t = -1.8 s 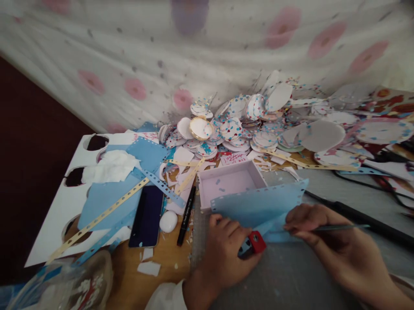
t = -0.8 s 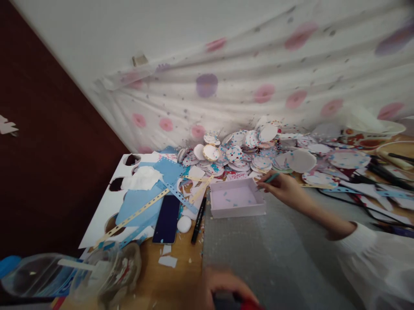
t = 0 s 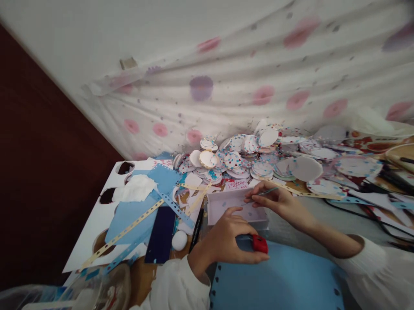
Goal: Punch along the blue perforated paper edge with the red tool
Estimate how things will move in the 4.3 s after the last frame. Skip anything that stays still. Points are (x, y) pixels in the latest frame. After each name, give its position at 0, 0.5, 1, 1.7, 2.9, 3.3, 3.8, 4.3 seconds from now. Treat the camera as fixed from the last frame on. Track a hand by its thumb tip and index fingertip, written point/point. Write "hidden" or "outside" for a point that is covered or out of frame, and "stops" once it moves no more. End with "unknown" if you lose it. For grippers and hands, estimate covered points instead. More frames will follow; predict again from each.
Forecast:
red craft punch: (259, 245) (253, 240) (255, 257) (296, 273) (286, 275) (285, 276) hidden hidden
blue perforated paper sheet: (278, 280) (278, 280) (278, 280) outside outside outside hidden hidden
teal tweezers: (267, 191) (261, 191) (279, 219) stops
shallow pale pink box: (235, 207) (235, 207) (235, 207) (235, 207) (235, 207) (235, 207) (235, 207) (250, 243)
left hand: (268, 262)/(262, 245) (262, 257)/(256, 240) (267, 269)/(255, 259) (267, 276)/(263, 272) (269, 278)/(270, 283) (267, 275)/(268, 276) (243, 243)/(245, 233) (245, 263)/(253, 270)
right hand: (252, 196)/(253, 196) (252, 189)/(253, 192) (273, 213)/(271, 207) (301, 295)/(292, 279) (288, 293)/(279, 270) (290, 301)/(282, 285) unknown

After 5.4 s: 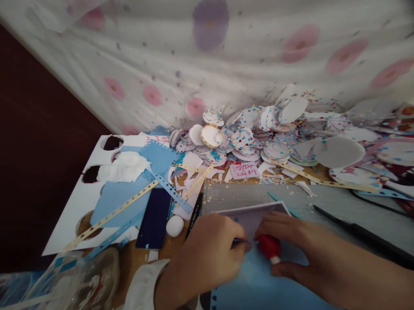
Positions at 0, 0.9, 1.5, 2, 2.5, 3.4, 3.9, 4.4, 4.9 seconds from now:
red craft punch: (269, 247) (259, 245) (260, 237) (269, 239) (266, 243) (258, 238) (257, 245) (257, 237) (263, 235)
blue perforated paper sheet: (268, 284) (269, 290) (272, 289) (272, 287) (268, 286) (261, 284) (274, 298) (264, 288) (270, 290)
left hand: (246, 246)/(247, 257) (281, 282)/(251, 246) (276, 263)/(250, 239) (251, 266)/(236, 258) (247, 262)/(233, 256) (242, 246)/(228, 252) (282, 288)/(249, 237) (263, 255)/(247, 233) (267, 269)/(242, 249)
right hand: (270, 264)/(260, 254) (265, 257)/(253, 253) (265, 250)/(254, 247) (271, 258)/(262, 247) (271, 264)/(256, 248) (262, 248)/(259, 251) (265, 254)/(256, 253) (260, 244)/(254, 244) (264, 252)/(259, 241)

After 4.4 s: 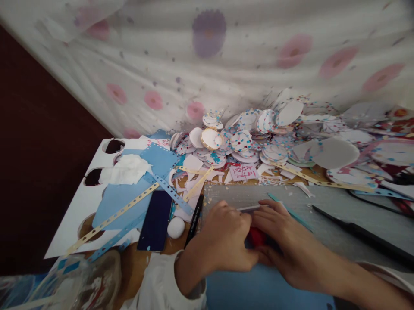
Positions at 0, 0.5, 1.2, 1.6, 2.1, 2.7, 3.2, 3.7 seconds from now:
red craft punch: (257, 237) (263, 235) (286, 239) (318, 225) (359, 291) (366, 298) (335, 273) (309, 256)
blue perforated paper sheet: (265, 288) (271, 289) outside outside outside (287, 308) (279, 299) (267, 286)
shallow pale pink box: (251, 214) (251, 214) (251, 214) (251, 214) (251, 214) (251, 214) (250, 215) (241, 210)
left hand: (264, 255)/(247, 234) (268, 269)/(243, 250) outside (248, 282)/(240, 300) (262, 285)/(254, 280) (255, 243)/(252, 248) (234, 215)/(235, 220) (164, 208)/(158, 197)
right hand: (261, 244)/(254, 244) (264, 252)/(259, 240) (287, 255)/(273, 230) (307, 232)/(294, 221) (313, 281)/(303, 274) (321, 283)/(312, 289) (302, 264)/(309, 275) (286, 250)/(277, 244)

